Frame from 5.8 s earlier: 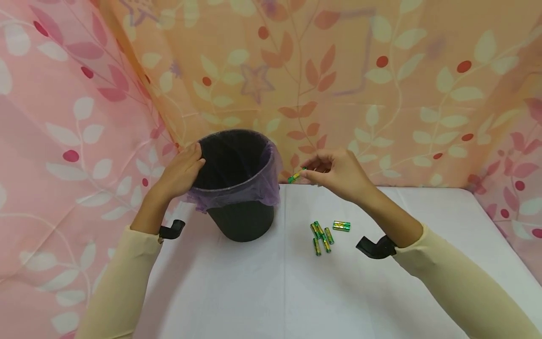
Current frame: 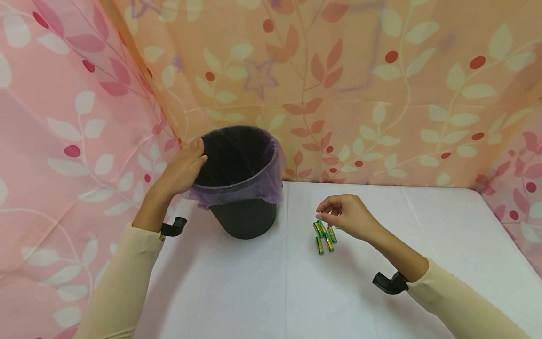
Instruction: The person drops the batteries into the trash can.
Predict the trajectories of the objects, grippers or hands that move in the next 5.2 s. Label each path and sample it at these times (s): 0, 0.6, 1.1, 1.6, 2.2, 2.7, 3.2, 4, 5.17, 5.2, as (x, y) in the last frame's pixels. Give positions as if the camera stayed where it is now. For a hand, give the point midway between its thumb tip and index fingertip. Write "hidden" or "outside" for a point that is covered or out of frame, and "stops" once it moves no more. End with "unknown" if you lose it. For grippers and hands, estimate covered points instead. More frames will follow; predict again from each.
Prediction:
green and gold battery: (329, 243) (329, 243) (329, 243) (328, 244) (327, 244) (323, 243) (325, 246) (321, 229) (291, 189) (290, 188)
right hand: (317, 217) (323, 233) (327, 242) (329, 248) (327, 248) (330, 251) (328, 251) (323, 233) (298, 191) (297, 189)

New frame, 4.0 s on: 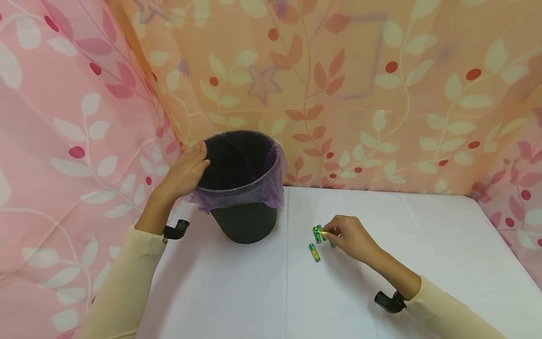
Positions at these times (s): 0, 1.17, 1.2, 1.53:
green and gold battery: (323, 233) (295, 192) (294, 191) (283, 174)
right hand: (323, 237) (301, 194) (300, 193) (291, 180)

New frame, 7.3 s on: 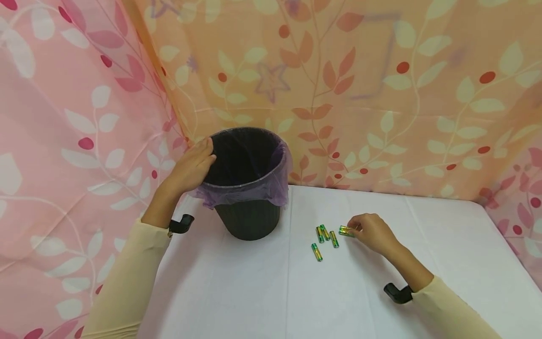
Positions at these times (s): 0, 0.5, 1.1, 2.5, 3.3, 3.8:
green and gold battery: (346, 233) (345, 232) (342, 239) (340, 208) (324, 184) (307, 163)
right hand: (349, 233) (349, 235) (347, 242) (345, 213) (329, 189) (312, 167)

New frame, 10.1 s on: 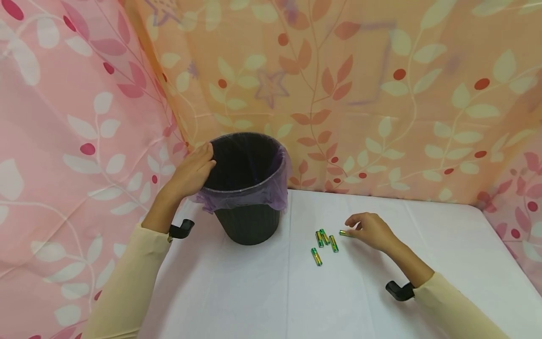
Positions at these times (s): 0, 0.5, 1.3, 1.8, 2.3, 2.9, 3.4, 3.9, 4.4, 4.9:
green and gold battery: (346, 233) (346, 232) (346, 232) (346, 232) (346, 232) (347, 228) (347, 214) (339, 198) (324, 182) (309, 167)
right hand: (346, 232) (350, 235) (351, 238) (350, 237) (350, 236) (353, 232) (351, 220) (344, 205) (327, 188) (314, 172)

